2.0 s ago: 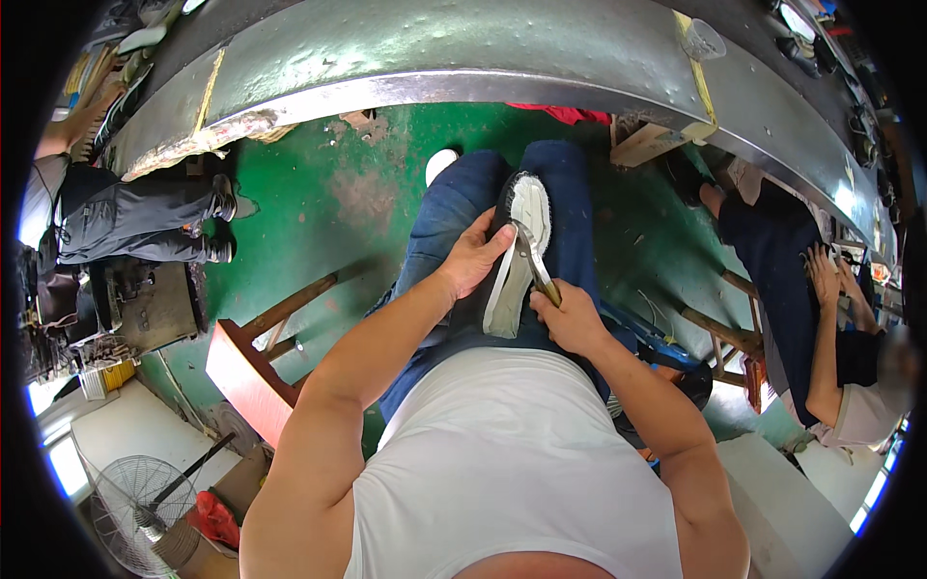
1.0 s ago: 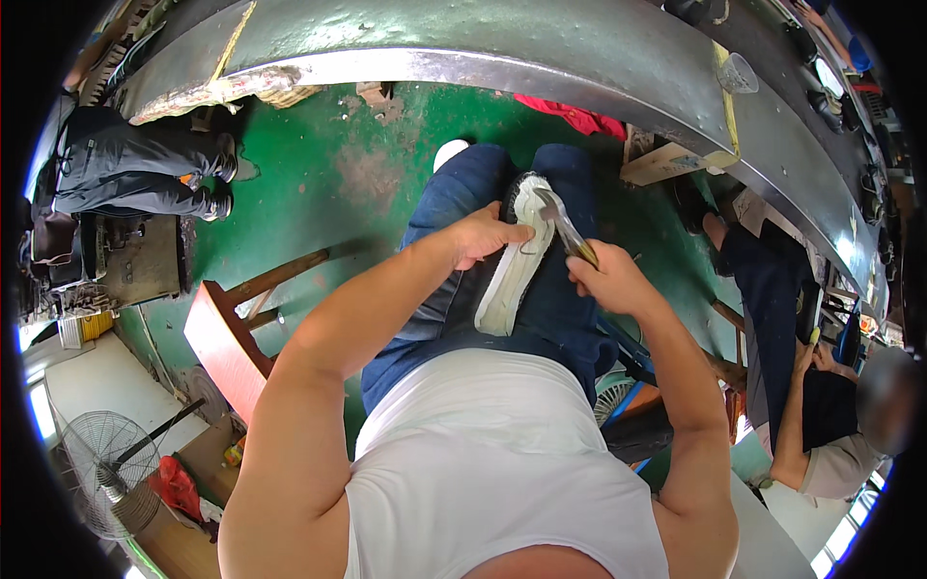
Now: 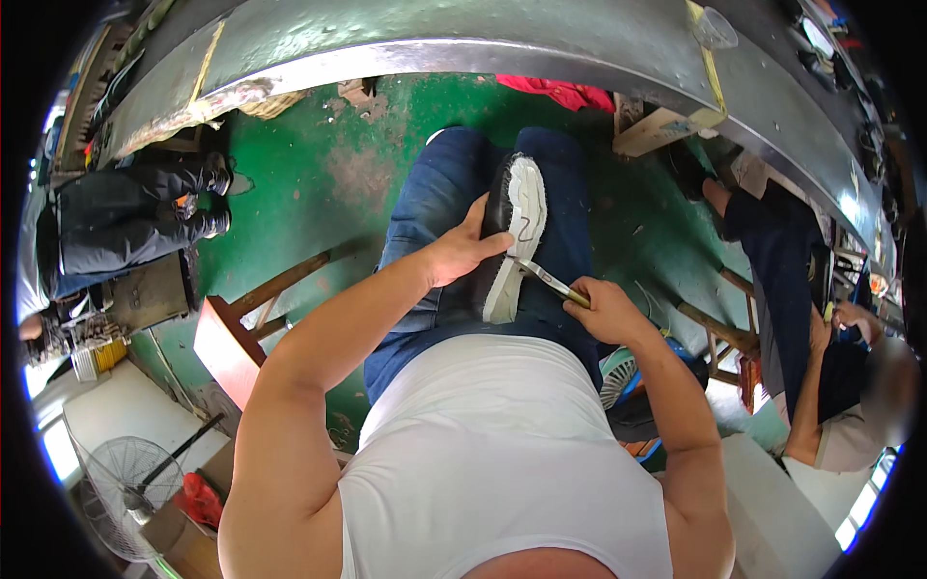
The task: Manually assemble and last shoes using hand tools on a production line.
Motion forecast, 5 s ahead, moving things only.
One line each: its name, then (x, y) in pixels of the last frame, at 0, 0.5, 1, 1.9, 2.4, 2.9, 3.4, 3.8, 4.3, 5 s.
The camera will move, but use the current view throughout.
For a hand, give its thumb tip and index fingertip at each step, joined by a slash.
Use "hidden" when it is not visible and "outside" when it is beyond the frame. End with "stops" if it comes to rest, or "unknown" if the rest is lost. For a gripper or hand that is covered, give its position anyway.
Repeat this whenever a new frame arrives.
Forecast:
metal lasting pliers: (549, 279) (549, 291) (538, 324) (583, 245) (579, 236) (646, 26) (648, 48) (667, 78) (641, 48) (603, 25)
black shoe on a last: (514, 239) (521, 235) (516, 240) (494, 113) (473, 30) outside outside stops
left hand: (517, 237)/(500, 198) (513, 250)/(481, 193) (506, 276)/(470, 212) (435, 140)/(503, 100) (424, 20)/(498, 17) outside outside outside outside outside
right hand: (567, 303)/(573, 295) (568, 324)/(575, 320) (583, 336)/(583, 323) (587, 269)/(572, 281) (581, 265)/(587, 265) (657, 54)/(680, 38) (665, 73)/(687, 52) (670, 91)/(691, 69) (654, 72)/(674, 47) (614, 60)/(642, 45)

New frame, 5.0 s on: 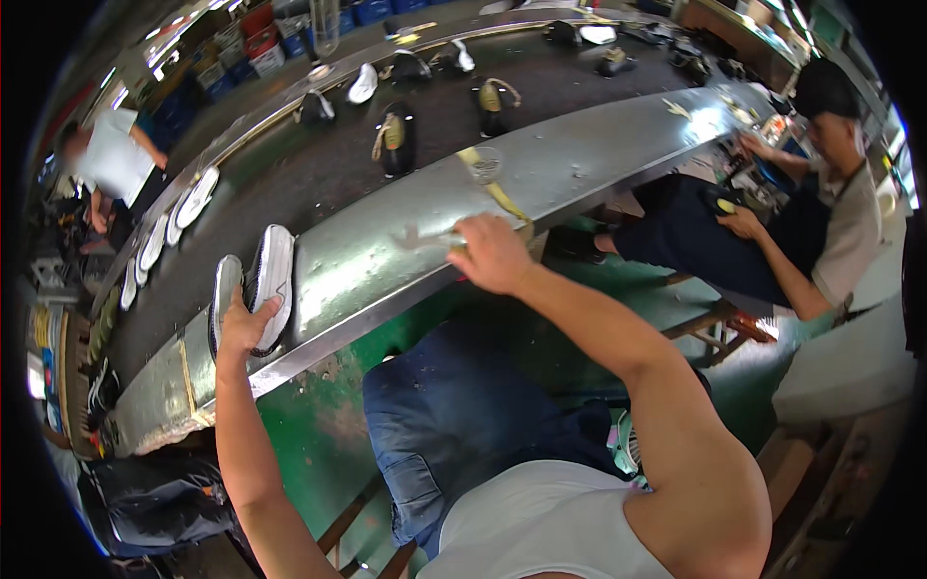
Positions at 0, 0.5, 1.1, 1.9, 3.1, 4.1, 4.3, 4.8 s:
metal lasting pliers: (432, 239) (482, 332) (495, 342) (471, 353) (471, 433) (515, 393) (495, 394) (511, 388)
black shoe on a last: (271, 287) (454, 411) (484, 417) (473, 420) (400, 465) (441, 434) (436, 437) (443, 432)
left hand: (273, 303)/(241, 287) (466, 450)/(425, 414) (481, 376)/(462, 387) (476, 390)/(455, 356) (336, 432)/(377, 391) (404, 394)/(407, 363) (394, 406)/(409, 370) (409, 399)/(407, 368)
right hand: (454, 258)/(462, 229) (479, 361)/(474, 366) (495, 393)/(492, 370) (493, 393)/(477, 361) (504, 449)/(490, 451) (533, 416)/(524, 409) (525, 419)/(515, 402) (521, 408)/(516, 407)

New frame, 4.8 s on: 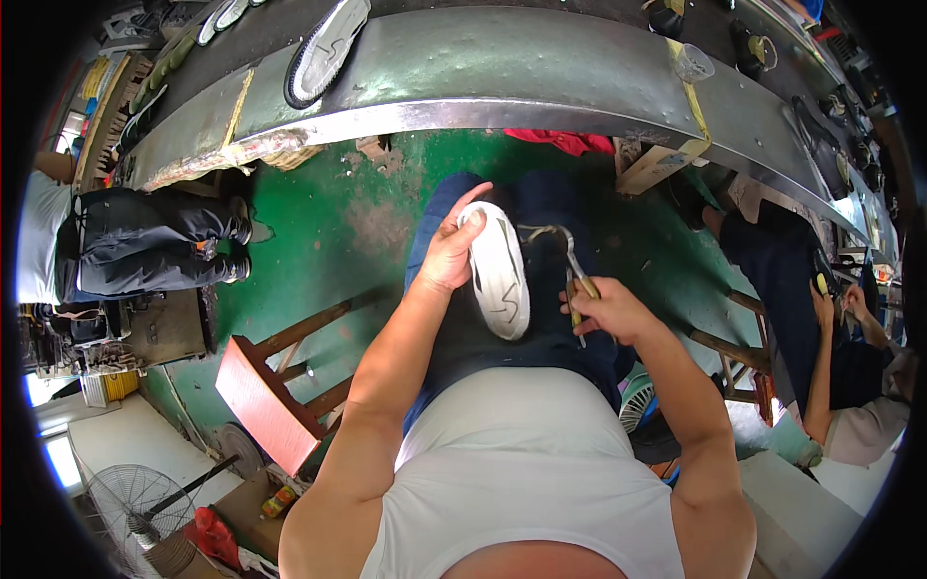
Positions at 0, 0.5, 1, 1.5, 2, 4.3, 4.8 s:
metal lasting pliers: (575, 271) (553, 262) (553, 252) (560, 258) (549, 255) (568, 277) (567, 242)
black shoe on a last: (497, 271) (514, 269) (515, 271) (518, 271) (519, 271) (525, 306) (520, 270)
left hand: (479, 217)/(489, 187) (510, 220)/(504, 187) (508, 229)/(499, 194) (518, 230)/(511, 193) (513, 223)/(506, 191) (532, 350)/(513, 273) (509, 254)/(501, 245)
right hand: (573, 297)/(566, 293) (550, 308)/(544, 294) (555, 295)/(549, 293) (570, 298)/(562, 292) (554, 286)/(543, 289) (538, 303)/(541, 274) (542, 269)/(548, 263)

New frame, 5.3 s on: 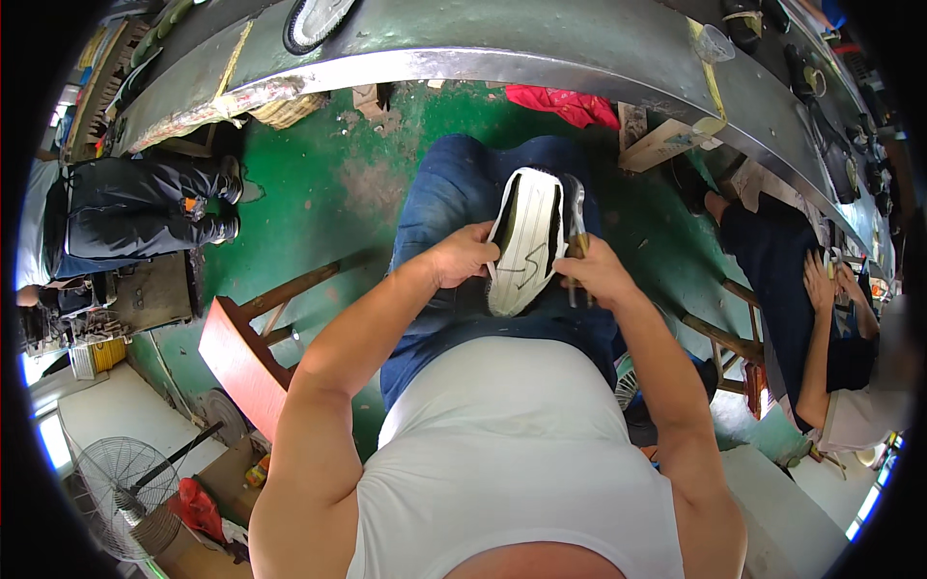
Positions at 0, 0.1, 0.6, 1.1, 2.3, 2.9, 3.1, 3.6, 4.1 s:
metal lasting pliers: (577, 229) (590, 236) (546, 261) (528, 267) (560, 212) (605, 254) (602, 255) (559, 246) (539, 232)
black shoe on a last: (524, 242) (528, 238) (538, 239) (521, 228) (527, 233) (515, 196) (518, 213) (530, 236) (516, 236)
left hand: (504, 254)/(523, 230) (512, 266)/(521, 227) (518, 271)/(508, 235) (478, 222)/(487, 221) (517, 259)/(500, 220) (505, 216)/(485, 154) (546, 171)/(521, 146) (511, 236)/(505, 234) (493, 200)/(523, 211)
right hand: (563, 264)/(558, 252) (582, 274)/(577, 263) (590, 283)/(585, 260) (554, 294)/(556, 277) (572, 237)/(577, 239) (597, 293)/(588, 276) (594, 292)/(588, 277) (581, 277)/(583, 245) (555, 258)/(567, 259)

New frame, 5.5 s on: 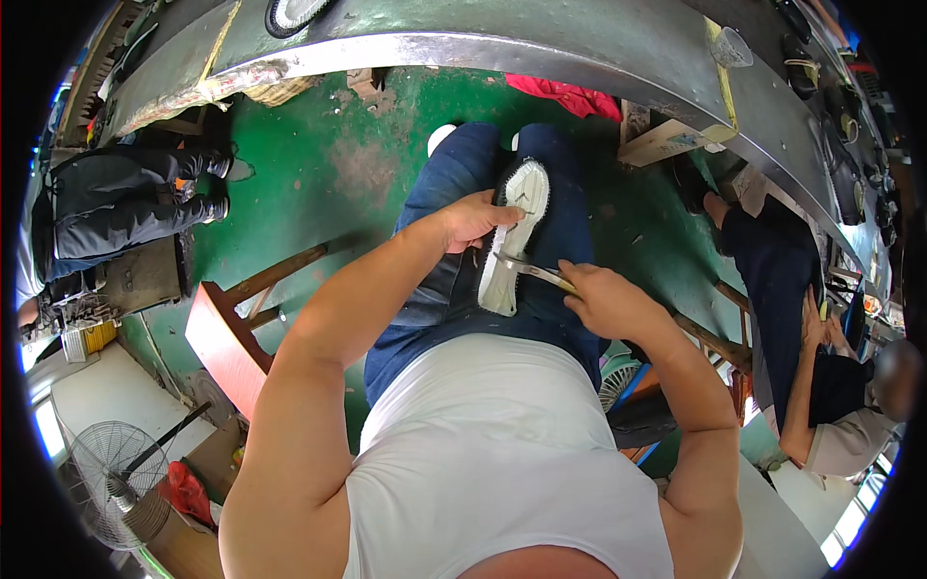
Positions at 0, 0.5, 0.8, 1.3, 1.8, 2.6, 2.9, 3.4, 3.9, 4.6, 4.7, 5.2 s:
metal lasting pliers: (537, 272) (546, 282) (528, 300) (564, 261) (571, 247) (581, 239) (577, 236) (554, 247) (530, 222) (536, 194) (543, 189) (575, 190)
black shoe on a last: (513, 237) (521, 241) (514, 231) (521, 235) (497, 66) outside stops
black shoe on a last: (297, 12) (297, 12) (297, 12) (297, 12) (297, 12) (297, 12) outside (486, 234) (485, 238) (496, 226) (502, 226) (507, 224)
left hand: (525, 214)/(525, 209) (521, 234)/(514, 205) (514, 241)/(493, 203) (516, 285)/(489, 215) (475, 89)/(478, 48) outside outside (481, 193)/(486, 151) (487, 187)/(486, 154) (502, 162)/(505, 143) (510, 162)/(510, 142) (517, 154)/(522, 140)
right hand: (567, 298)/(562, 268) (563, 310)/(566, 294) (571, 325)/(571, 314) (576, 300)/(580, 299) (572, 272)/(572, 277) (581, 255)/(573, 267) (580, 258)/(571, 269) (555, 290)/(552, 275) (527, 251)/(523, 257) (542, 225)/(535, 226) (545, 221)/(546, 229) (552, 217)/(560, 210)

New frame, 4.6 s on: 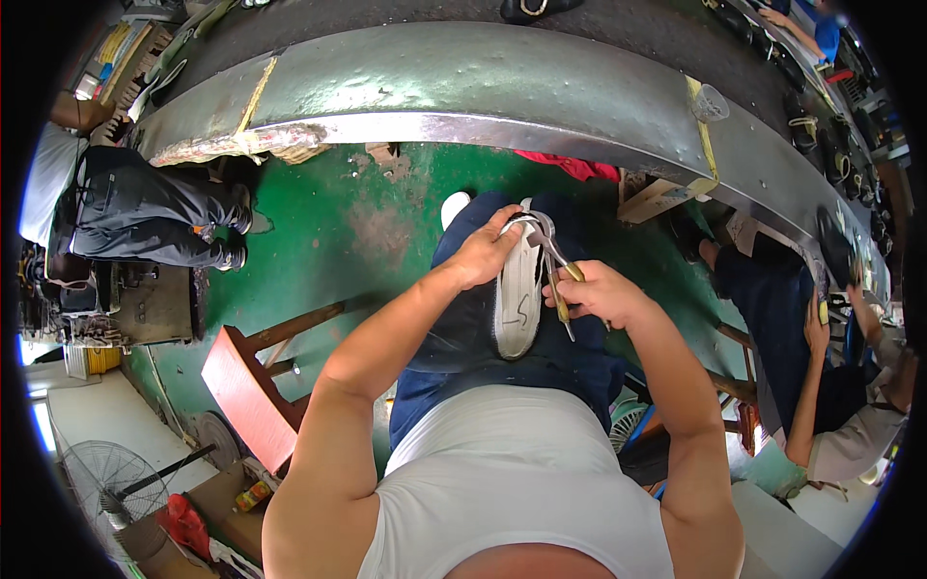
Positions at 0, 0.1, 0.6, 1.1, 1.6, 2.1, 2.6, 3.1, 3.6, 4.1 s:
metal lasting pliers: (552, 258) (557, 253) (585, 253) (558, 281) (564, 358) stops
black shoe on a last: (517, 287) (524, 286) (530, 282) (525, 289) (534, 260) (536, 302) (535, 304) (543, 298) (541, 291) (533, 256)
left hand: (522, 229)/(523, 212) (528, 230)/(527, 211) (533, 222)/(537, 209) (533, 241)/(526, 216) (522, 279)/(514, 203) (529, 330)/(516, 259) (507, 268)/(512, 261) (515, 257)/(516, 251) (518, 245)/(516, 245) (515, 282)/(513, 237)
right hand: (557, 284)/(551, 286) (560, 281)/(560, 288) (565, 278)/(572, 272) (550, 307)/(551, 288) (584, 342)/(584, 326) (550, 283)/(527, 290) (553, 291)/(531, 303) (562, 297)/(561, 310) (541, 332)/(538, 268) (544, 285)/(548, 225)

